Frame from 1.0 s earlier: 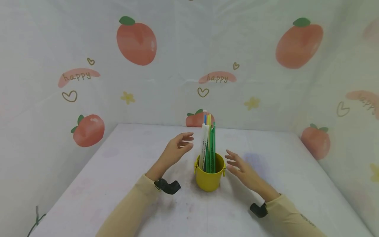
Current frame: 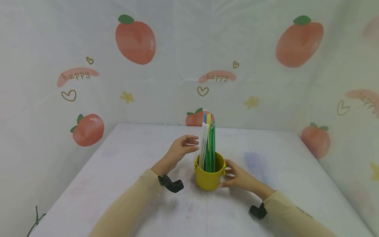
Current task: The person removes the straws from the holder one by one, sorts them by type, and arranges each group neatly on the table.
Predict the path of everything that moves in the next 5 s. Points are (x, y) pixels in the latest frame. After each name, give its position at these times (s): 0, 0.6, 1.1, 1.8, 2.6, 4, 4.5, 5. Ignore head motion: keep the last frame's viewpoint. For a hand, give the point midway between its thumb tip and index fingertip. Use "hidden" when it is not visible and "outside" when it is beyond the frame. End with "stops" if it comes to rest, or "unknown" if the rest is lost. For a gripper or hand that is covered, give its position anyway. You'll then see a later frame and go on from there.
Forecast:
white paper-wrapped straw: (204, 149) (204, 149) (204, 149) (203, 149) (201, 148) (185, 116) (181, 132) (181, 149)
left hand: (197, 144) (200, 146) (201, 147) (201, 148) (200, 148) (183, 108) (178, 122) (179, 138)

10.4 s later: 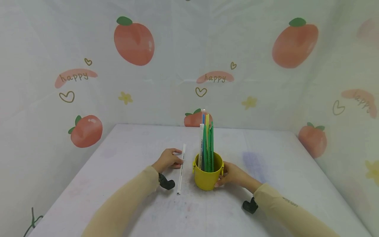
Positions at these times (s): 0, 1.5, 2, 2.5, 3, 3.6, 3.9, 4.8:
white paper-wrapped straw: (201, 149) (201, 149) (201, 149) (201, 149) (201, 149) (201, 149) (199, 148) (190, 129)
left hand: (180, 159) (195, 141) (198, 145) (199, 146) (199, 147) (199, 148) (198, 147) (187, 121)

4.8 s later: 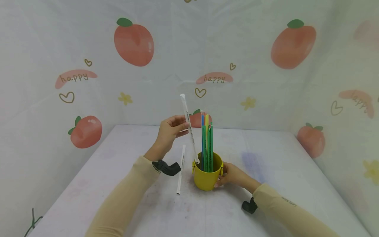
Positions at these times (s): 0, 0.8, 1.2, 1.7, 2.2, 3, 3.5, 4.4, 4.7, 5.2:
white paper-wrapped straw: (190, 130) (175, 136) (176, 149) (176, 160) (176, 165) (177, 168) stops
left hand: (187, 122) (173, 125) (174, 136) (175, 146) (174, 153) (176, 157) stops

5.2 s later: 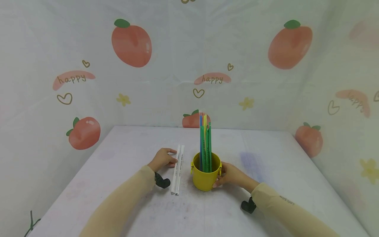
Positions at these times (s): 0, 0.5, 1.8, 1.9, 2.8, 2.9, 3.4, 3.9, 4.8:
left hand: (175, 158) (174, 158) (174, 157) (175, 155) (187, 140) (189, 140) (196, 144) (198, 146) (201, 149)

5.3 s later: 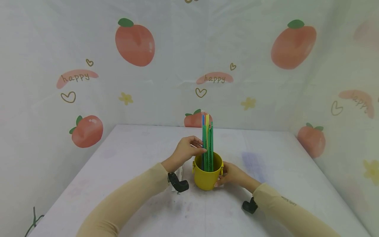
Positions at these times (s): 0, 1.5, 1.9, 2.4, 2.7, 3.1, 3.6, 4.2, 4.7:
green wrapped straw: (205, 151) (206, 151) (205, 150) (205, 149) (204, 147) (203, 144) (197, 136) (183, 130) (172, 138)
left hand: (203, 149) (204, 149) (203, 149) (204, 146) (203, 143) (201, 140) (193, 127) (176, 116) (167, 123)

